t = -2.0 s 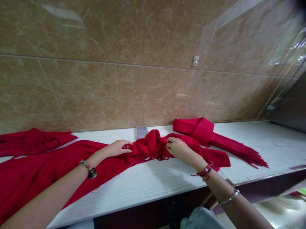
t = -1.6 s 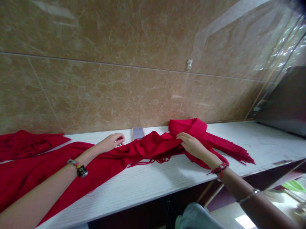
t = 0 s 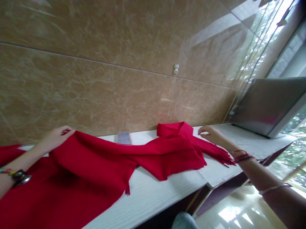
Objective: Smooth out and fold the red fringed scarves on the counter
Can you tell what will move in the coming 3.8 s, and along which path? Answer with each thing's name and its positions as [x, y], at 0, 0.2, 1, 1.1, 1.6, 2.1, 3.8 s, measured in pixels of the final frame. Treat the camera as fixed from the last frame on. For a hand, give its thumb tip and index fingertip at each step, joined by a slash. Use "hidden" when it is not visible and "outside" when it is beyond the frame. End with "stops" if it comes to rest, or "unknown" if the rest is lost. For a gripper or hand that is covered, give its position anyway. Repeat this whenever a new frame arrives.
long red fringed scarf: [103, 167] [108, 169] [116, 172] [116, 172] [117, 174] [117, 172] [130, 143]
left hand: [73, 131]/[73, 133] [103, 139]/[104, 134] [131, 154]/[133, 150] [131, 154]/[134, 148] [132, 148]/[134, 150] [129, 138]/[129, 141] [88, 111]/[89, 113]
right hand: [200, 135]/[195, 136] [175, 147]/[168, 139] [183, 142]/[181, 140] [187, 140]/[185, 140] [193, 148]/[187, 145] [194, 149]/[189, 148] [226, 94]/[228, 95]

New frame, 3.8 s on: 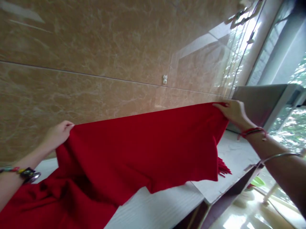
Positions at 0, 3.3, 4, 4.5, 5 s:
long red fringed scarf: [120, 159] [39, 224] [62, 205] [62, 186] [60, 158]
left hand: [74, 126]/[75, 127] [61, 192]/[72, 174] [94, 155]/[97, 156] [50, 139]/[57, 138] [0, 72]/[30, 82]
right hand: [213, 103]/[215, 104] [142, 170]/[136, 168] [148, 167]/[148, 167] [164, 147]/[164, 148] [178, 96]/[172, 97]

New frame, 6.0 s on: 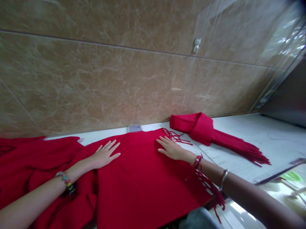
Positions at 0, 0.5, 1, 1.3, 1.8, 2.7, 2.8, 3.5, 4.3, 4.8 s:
long red fringed scarf: [112, 181] [107, 168] [107, 162] [107, 161] [108, 161] [110, 162] [109, 160] [112, 162] [111, 165] [111, 164]
left hand: [118, 154]/[118, 143] [156, 167]/[152, 151] [149, 168]/[147, 152] [149, 168]/[148, 153] [149, 168]/[148, 153] [160, 179]/[161, 161] [161, 182]/[162, 162] [164, 162]/[162, 150] [162, 156]/[159, 146] [162, 163]/[156, 150]
right hand: [160, 149]/[158, 140] [170, 155]/[165, 147] [185, 158]/[179, 160] [197, 150]/[190, 151] [198, 147]/[193, 149] [181, 152]/[175, 153] [180, 154]/[176, 156] [171, 146]/[168, 148] [170, 136]/[165, 135] [171, 132]/[167, 132]

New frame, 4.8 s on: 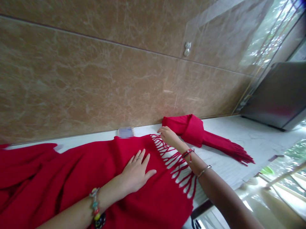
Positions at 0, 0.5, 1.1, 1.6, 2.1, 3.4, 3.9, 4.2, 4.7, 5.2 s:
long red fringed scarf: [96, 175] [95, 176] [94, 178] [92, 177] [92, 177] [81, 175] [69, 191] [60, 201] [67, 202] [64, 186]
left hand: [154, 171]/[149, 155] [153, 156]/[148, 146] [150, 162]/[145, 150] [150, 161]/[146, 150] [152, 159]/[148, 148] [77, 125]/[79, 129] [52, 154]/[55, 150] [24, 225]/[40, 222] [107, 157]/[109, 155] [112, 172]/[113, 158]

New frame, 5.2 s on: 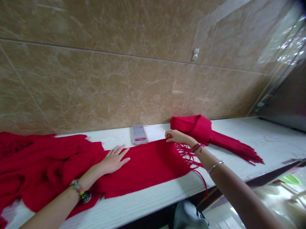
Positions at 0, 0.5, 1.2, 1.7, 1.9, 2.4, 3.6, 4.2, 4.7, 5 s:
long red fringed scarf: [96, 165] [89, 167] [112, 163] [103, 165] [105, 166] [103, 166] [99, 168] [100, 167] stops
left hand: [128, 159]/[128, 149] [143, 157]/[141, 146] [153, 166]/[154, 153] stops
right hand: [167, 141]/[165, 139] [163, 142]/[158, 138] [200, 148]/[192, 152] [188, 148]/[186, 151] [183, 139]/[178, 140] [182, 137]/[179, 140] [168, 141]/[163, 141] [169, 142]/[165, 143] [170, 147]/[167, 147] [186, 141]/[184, 143]

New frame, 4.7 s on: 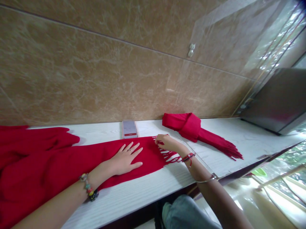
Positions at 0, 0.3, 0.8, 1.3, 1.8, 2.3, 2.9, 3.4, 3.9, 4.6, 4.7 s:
long red fringed scarf: [84, 163] [83, 164] [87, 163] [90, 161] [88, 164] [90, 163] [91, 165] stops
right hand: [160, 144]/[157, 144] [176, 138]/[174, 140] [167, 167]/[166, 170] [163, 164]/[166, 169] [166, 166]/[170, 171] [168, 159]/[165, 160] [166, 169]/[164, 167] [169, 166]/[171, 170] [167, 166]/[160, 159] [179, 147]/[174, 142] [169, 145]/[165, 135]

